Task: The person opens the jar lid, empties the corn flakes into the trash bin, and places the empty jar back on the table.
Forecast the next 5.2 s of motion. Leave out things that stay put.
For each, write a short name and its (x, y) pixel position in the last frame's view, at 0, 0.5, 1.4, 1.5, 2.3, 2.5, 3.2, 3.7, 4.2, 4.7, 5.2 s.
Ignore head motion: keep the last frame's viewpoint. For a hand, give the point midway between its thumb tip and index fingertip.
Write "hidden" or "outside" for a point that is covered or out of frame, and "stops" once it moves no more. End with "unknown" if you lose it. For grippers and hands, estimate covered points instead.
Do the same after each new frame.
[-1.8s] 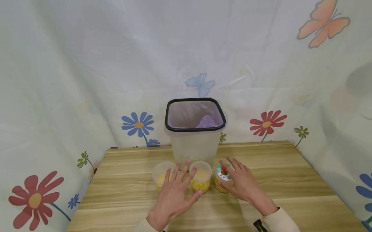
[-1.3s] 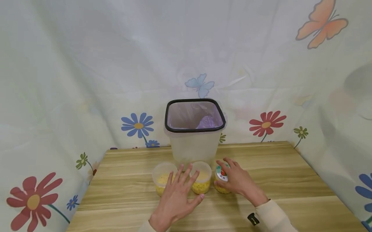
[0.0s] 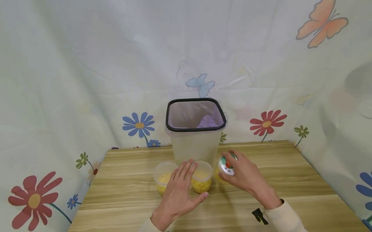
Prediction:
clear plastic jar: (220, 173) (209, 169) (194, 174) (193, 174) (190, 178) (191, 178) (191, 179) (191, 180) (190, 177) (190, 178) (191, 180)
round jar lid with strawberry label: (228, 164) (221, 164) (204, 169) (204, 169) (201, 172) (202, 173) (204, 175) (203, 178) (203, 173) (203, 173) (204, 177)
right hand: (221, 162) (213, 162) (196, 166) (195, 166) (196, 168) (196, 170) (198, 173) (199, 179) (196, 166) (196, 169) (199, 177)

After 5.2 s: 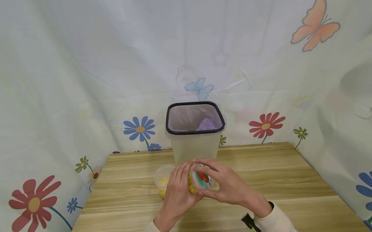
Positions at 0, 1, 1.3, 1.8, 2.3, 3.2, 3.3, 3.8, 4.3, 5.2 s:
round jar lid with strawberry label: (203, 178) (204, 175) (203, 177) (202, 176) (203, 175) (202, 176) (202, 176) (203, 174) (202, 175) (220, 172)
right hand: (199, 179) (197, 169) (196, 174) (198, 178) (196, 168) (197, 179) (198, 180) (197, 168) (195, 171) (212, 170)

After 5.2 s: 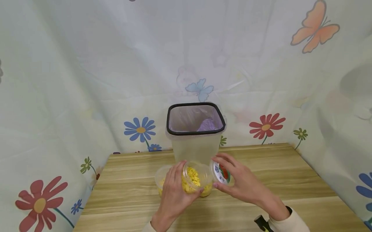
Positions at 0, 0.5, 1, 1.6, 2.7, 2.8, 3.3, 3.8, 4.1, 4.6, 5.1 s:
clear plastic jar: (191, 178) (190, 178) (189, 178) (188, 178) (185, 176) (184, 176) (183, 174) (180, 171) (178, 166) (176, 157) (175, 147)
round jar lid with strawberry label: (221, 172) (230, 175) (230, 180) (229, 187) (229, 191) (230, 190) (232, 193) stops
left hand: (197, 173) (196, 173) (195, 173) (194, 173) (190, 172) (190, 171) (188, 169) (185, 166) (183, 161) (181, 153) (181, 144)
right hand: (214, 170) (222, 171) (224, 177) (224, 183) (225, 187) (225, 184) (221, 173) (217, 169) (218, 164) (217, 155) (217, 142)

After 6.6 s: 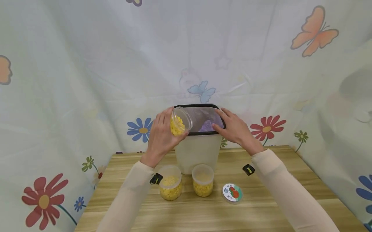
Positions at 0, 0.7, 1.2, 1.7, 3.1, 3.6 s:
clear plastic jar: (180, 122) (180, 115) (179, 113) (178, 111) (182, 109) (182, 110)
left hand: (184, 120) (184, 114) (183, 112) (183, 110) (186, 109) (187, 109)

